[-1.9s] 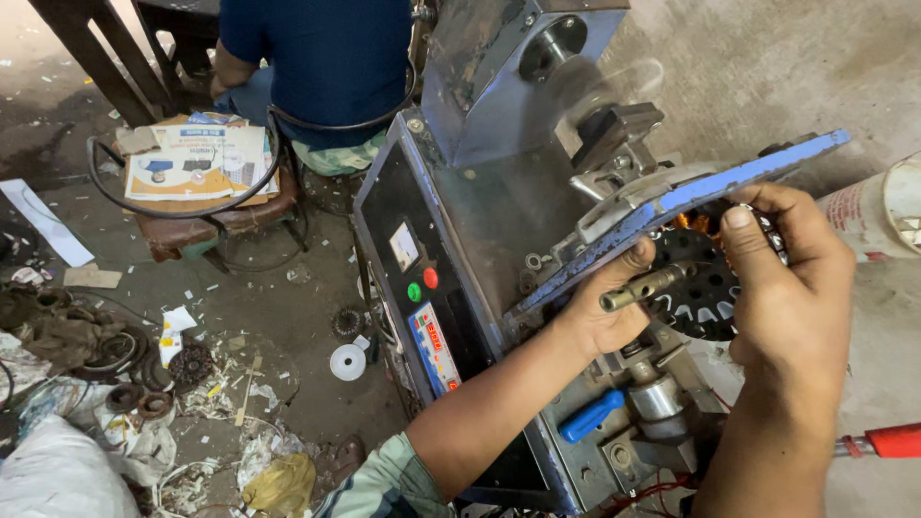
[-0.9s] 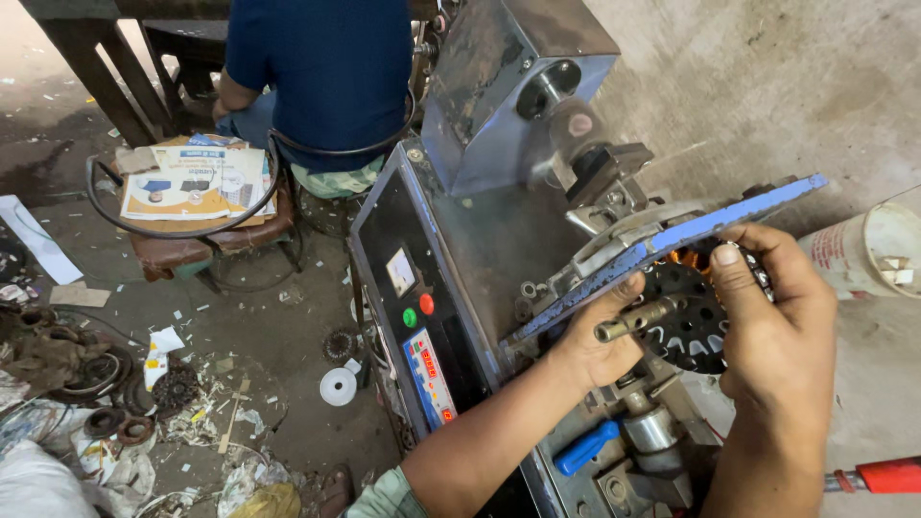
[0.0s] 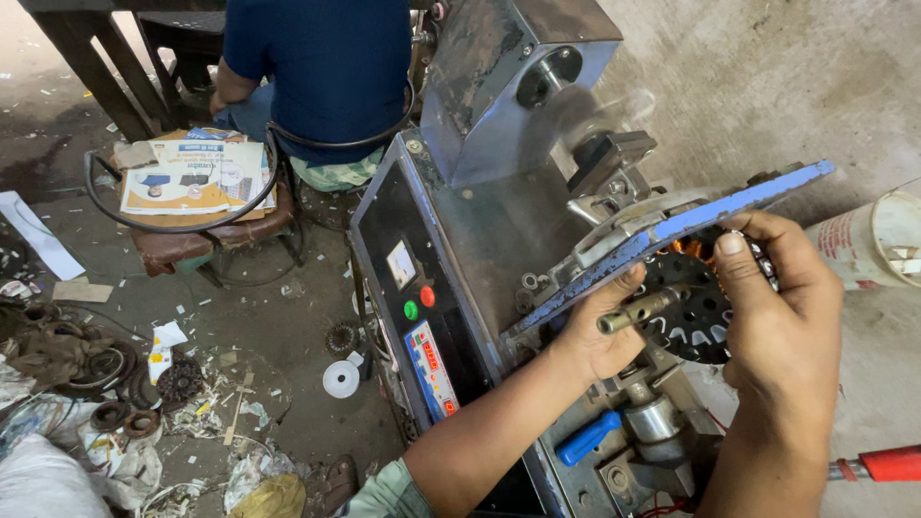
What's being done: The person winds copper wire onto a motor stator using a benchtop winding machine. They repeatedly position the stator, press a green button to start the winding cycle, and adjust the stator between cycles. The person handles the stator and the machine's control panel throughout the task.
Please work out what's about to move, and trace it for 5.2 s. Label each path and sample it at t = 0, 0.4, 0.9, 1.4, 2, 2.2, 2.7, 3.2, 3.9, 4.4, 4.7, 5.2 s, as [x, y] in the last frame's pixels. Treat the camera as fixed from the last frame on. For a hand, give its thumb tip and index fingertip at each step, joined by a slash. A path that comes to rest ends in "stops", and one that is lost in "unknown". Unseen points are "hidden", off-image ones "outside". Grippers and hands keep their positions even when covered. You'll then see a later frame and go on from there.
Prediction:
left hand: [637, 267]/[658, 249] [638, 267]/[655, 251] [644, 266]/[661, 254] [647, 274]/[668, 256] [643, 274]/[667, 254] [641, 273]/[662, 254] [638, 269]/[657, 253] [643, 273]/[663, 257] [640, 266]/[658, 248] [641, 264]/[666, 251] [643, 268]/[668, 252] [633, 265]/[680, 251]

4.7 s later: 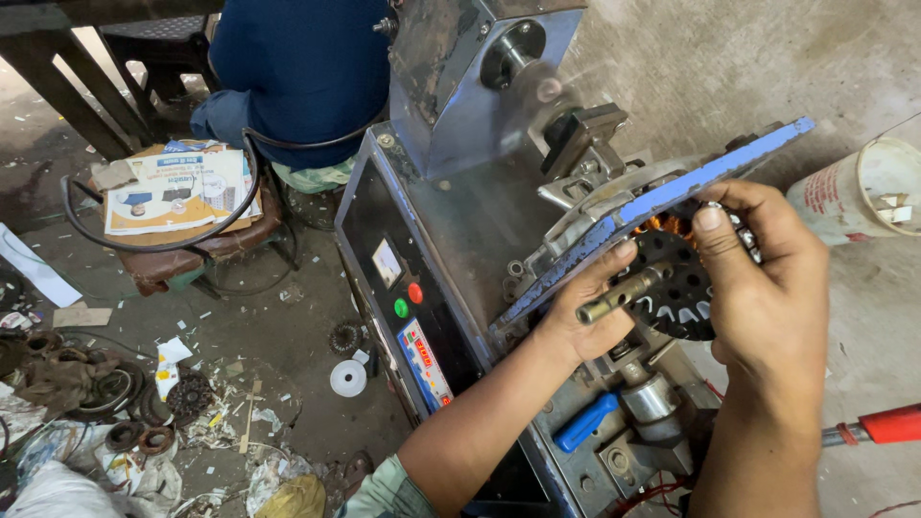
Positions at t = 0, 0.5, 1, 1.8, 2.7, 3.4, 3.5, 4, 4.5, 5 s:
black motor stator with copper windings and shaft: [682, 273] [677, 273] [664, 274] [676, 271] [684, 280] [681, 281] [681, 281] [674, 271] [662, 255] [652, 241]
left hand: [625, 248]/[650, 229] [614, 246]/[661, 228] [365, 270]/[364, 249] [510, 92]/[537, 53] [509, 94]/[536, 56] [508, 96]/[535, 63] [508, 96]/[535, 63] [506, 87]/[538, 53] [455, 147]/[489, 116] [587, 322]/[568, 287]
right hand: [702, 215]/[704, 195] [697, 216]/[698, 197] [690, 216]/[688, 201] [702, 221]/[700, 201] [708, 235]/[704, 214] [704, 233]/[699, 213] [704, 234]/[700, 214] [696, 218]/[696, 199] unknown

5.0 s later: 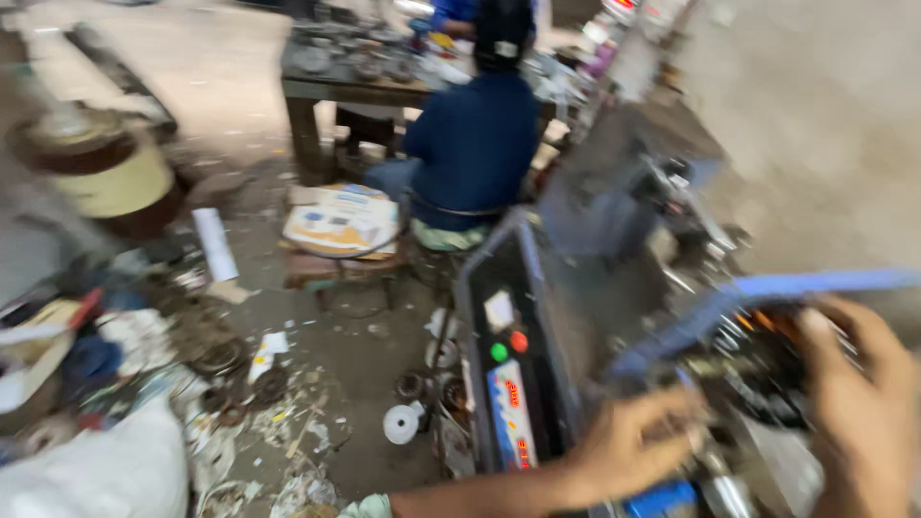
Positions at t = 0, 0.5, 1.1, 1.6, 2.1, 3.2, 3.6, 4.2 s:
black motor stator with copper windings and shaft: [770, 367] [771, 362] [764, 430] [767, 432] [777, 431] [797, 427] [811, 420] [803, 411]
left hand: [687, 423]/[672, 386] [755, 406]/[725, 324] [725, 417]/[736, 394] [748, 411]/[734, 395] [752, 410]/[743, 395] [764, 383]/[785, 383] [736, 365]/[761, 360] [747, 374]/[768, 374]
right hand: [811, 327]/[809, 312] [806, 319]/[806, 304] [806, 452]/[828, 423] [811, 455]/[819, 415] [835, 444]/[837, 405] [890, 425]/[875, 388] [898, 417]/[889, 379] [871, 386]/[869, 347]

